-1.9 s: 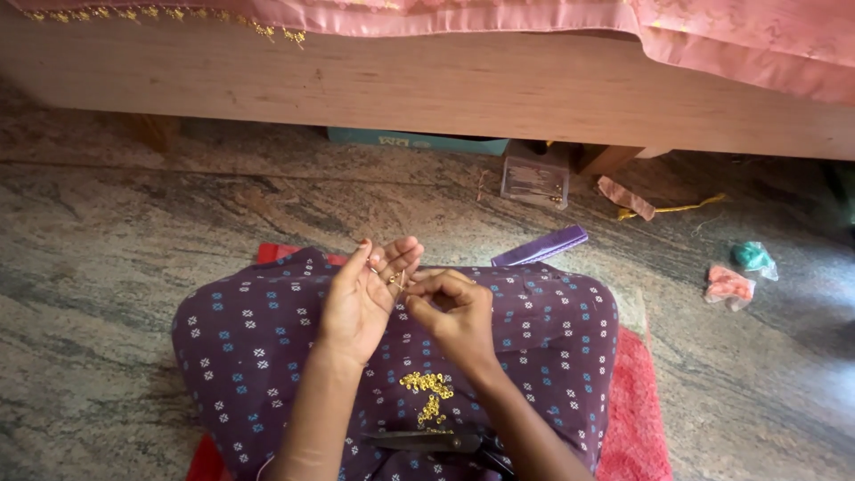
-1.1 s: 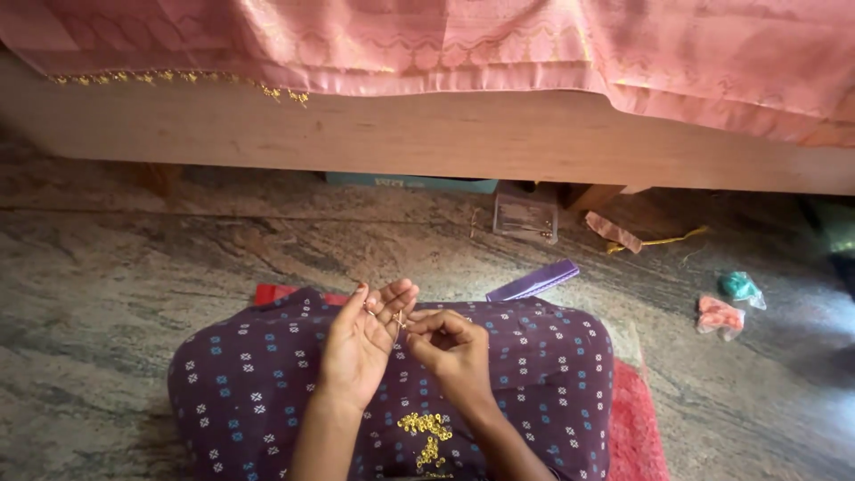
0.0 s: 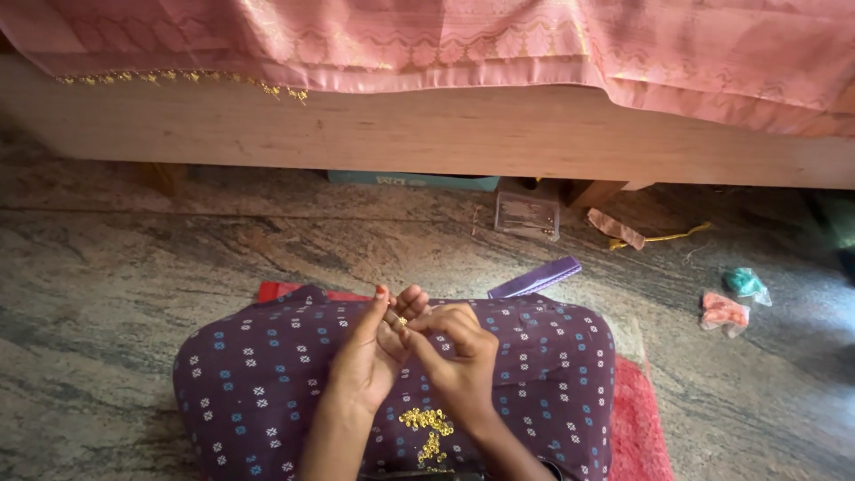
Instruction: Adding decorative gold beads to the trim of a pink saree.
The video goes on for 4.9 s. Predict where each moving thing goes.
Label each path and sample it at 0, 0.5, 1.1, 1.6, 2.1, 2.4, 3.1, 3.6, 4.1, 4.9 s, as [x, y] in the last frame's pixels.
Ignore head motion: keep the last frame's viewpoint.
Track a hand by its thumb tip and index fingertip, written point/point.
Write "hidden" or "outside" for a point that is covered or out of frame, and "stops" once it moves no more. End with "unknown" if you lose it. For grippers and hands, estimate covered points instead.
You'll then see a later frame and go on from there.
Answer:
needle with pink thread: [405, 323] [402, 317] [416, 308] [412, 253] [408, 207] [417, 206] [331, 330] [346, 320] [346, 280] [353, 280]
small bunch of gold beads: [402, 321] [401, 313] hidden hidden [376, 221] [375, 213] hidden hidden [322, 221] [330, 228]
left hand: [378, 289]/[398, 297] [382, 291]/[395, 299] [410, 306]/[418, 301] [399, 277]/[396, 270] [351, 218]/[349, 205] [339, 177]/[325, 155] [304, 126]/[307, 123] [303, 115]/[302, 110] [297, 112]/[300, 110] [302, 106]/[306, 104]
right hand: [408, 333]/[414, 326] [408, 328]/[413, 320] [419, 311]/[432, 299] [425, 258]/[422, 258] [497, 168]/[502, 164] [513, 175]/[517, 166] [394, 185]/[391, 173] [343, 149]/[349, 144] [337, 143]/[340, 136] [337, 137]/[338, 132]

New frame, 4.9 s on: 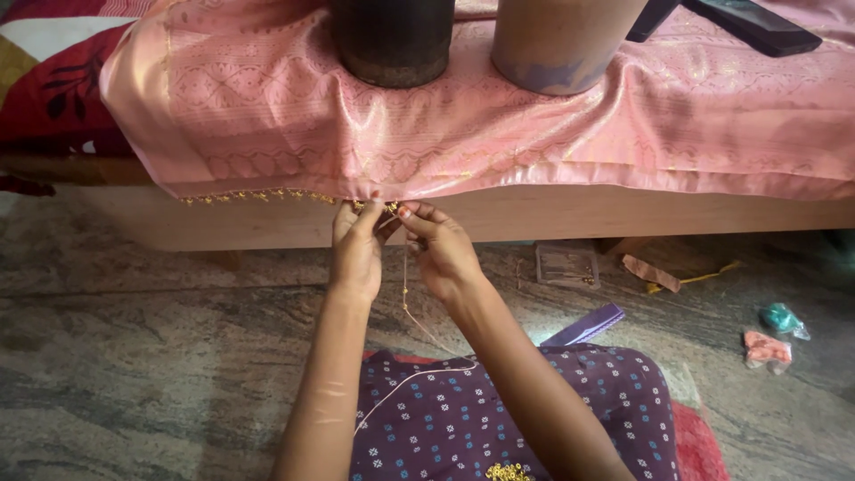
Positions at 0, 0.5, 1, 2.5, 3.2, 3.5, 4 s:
needle with pink thread: [430, 337] [435, 367] [436, 334] [434, 325] [403, 287] [407, 317] [399, 277]
small bunch of gold beads: [405, 291] [419, 275] [416, 290] [411, 274] hidden hidden hidden
left hand: [381, 194]/[381, 189] [395, 200]/[381, 187] [395, 200]/[383, 190] [398, 199]/[370, 167] [427, 310]/[434, 303] [414, 313]/[422, 313] [384, 317]/[401, 312]
right hand: [406, 212]/[406, 207] [412, 220]/[413, 215] [409, 219]/[410, 212] [445, 211]/[443, 209] [419, 419]/[415, 418] outside [456, 287]/[455, 254]

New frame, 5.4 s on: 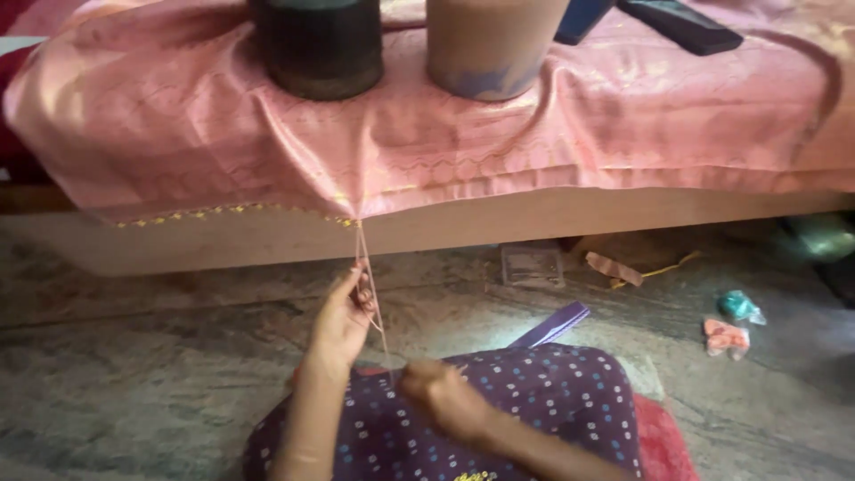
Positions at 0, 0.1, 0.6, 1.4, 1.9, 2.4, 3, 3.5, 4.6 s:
needle with pink thread: [373, 297] [380, 319] [388, 333] [411, 278] [373, 261] [370, 253] [367, 253] [369, 253] [372, 263]
small bunch of gold beads: hidden hidden hidden [360, 275] [360, 309] [364, 313] [368, 319] [374, 320] [365, 329]
left hand: [354, 271]/[361, 267] [357, 256]/[364, 250] [358, 231]/[362, 227] [361, 288]/[355, 290] [361, 321]/[349, 317] [364, 326]/[353, 324] [367, 330]/[355, 331] [372, 336]/[363, 335] [360, 340]/[360, 334]
right hand: [415, 398]/[404, 389] [424, 436]/[417, 427] [431, 470]/[428, 467] [458, 245]/[452, 239] [389, 281]/[376, 278] [384, 285]/[371, 282] [385, 298]/[376, 291] [385, 300]/[380, 292] [394, 340]/[373, 334]

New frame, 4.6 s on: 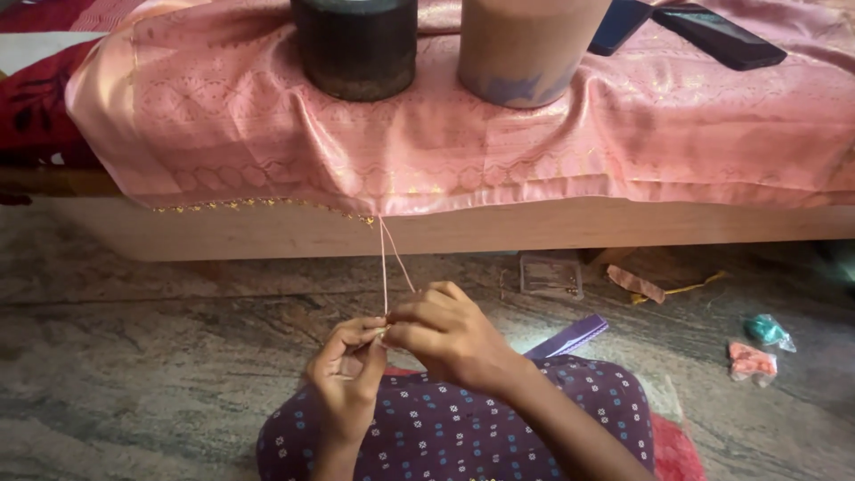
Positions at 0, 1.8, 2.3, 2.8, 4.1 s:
needle with pink thread: [394, 267] [391, 346] [378, 350] [412, 337] [416, 299]
small bunch of gold beads: [383, 333] [386, 291] [382, 229] stops
left hand: [378, 343]/[378, 337] [377, 296]/[377, 292] [376, 237]/[381, 235] [377, 239]/[385, 239] [377, 246]/[386, 244]

